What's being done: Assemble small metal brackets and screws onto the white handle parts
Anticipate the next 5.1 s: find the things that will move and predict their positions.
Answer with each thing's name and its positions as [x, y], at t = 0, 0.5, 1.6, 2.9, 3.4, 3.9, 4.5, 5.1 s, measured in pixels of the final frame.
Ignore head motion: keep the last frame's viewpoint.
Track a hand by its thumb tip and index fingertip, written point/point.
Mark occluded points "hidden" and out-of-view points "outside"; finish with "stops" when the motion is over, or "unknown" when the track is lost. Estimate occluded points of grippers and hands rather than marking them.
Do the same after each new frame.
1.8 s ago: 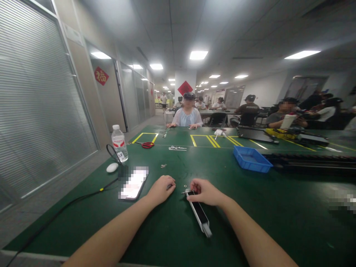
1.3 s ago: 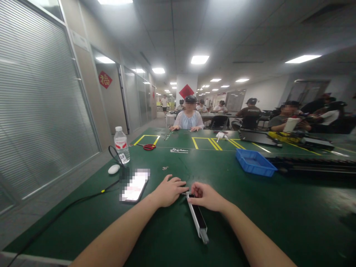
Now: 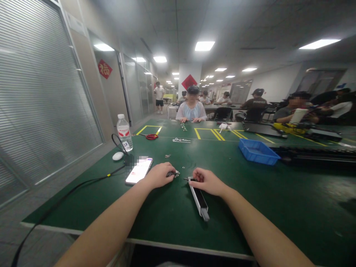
flat metal bracket: [171, 174] [170, 174] [167, 168] [164, 166] hidden hidden hidden hidden
left hand: [174, 176]/[177, 174] [170, 166]/[172, 169] [165, 161]/[168, 163] [167, 167]/[168, 165] [166, 176]/[169, 176] [164, 178]/[169, 177] [169, 172]/[175, 169] [169, 169]/[171, 170]

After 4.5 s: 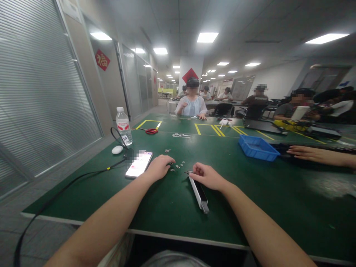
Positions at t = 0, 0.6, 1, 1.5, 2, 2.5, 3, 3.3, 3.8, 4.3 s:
left hand: [169, 166]/[175, 163] [169, 164]/[171, 165] [181, 169]/[186, 163] [184, 171]/[187, 167] [179, 170]/[184, 170] [177, 170]/[180, 171] stops

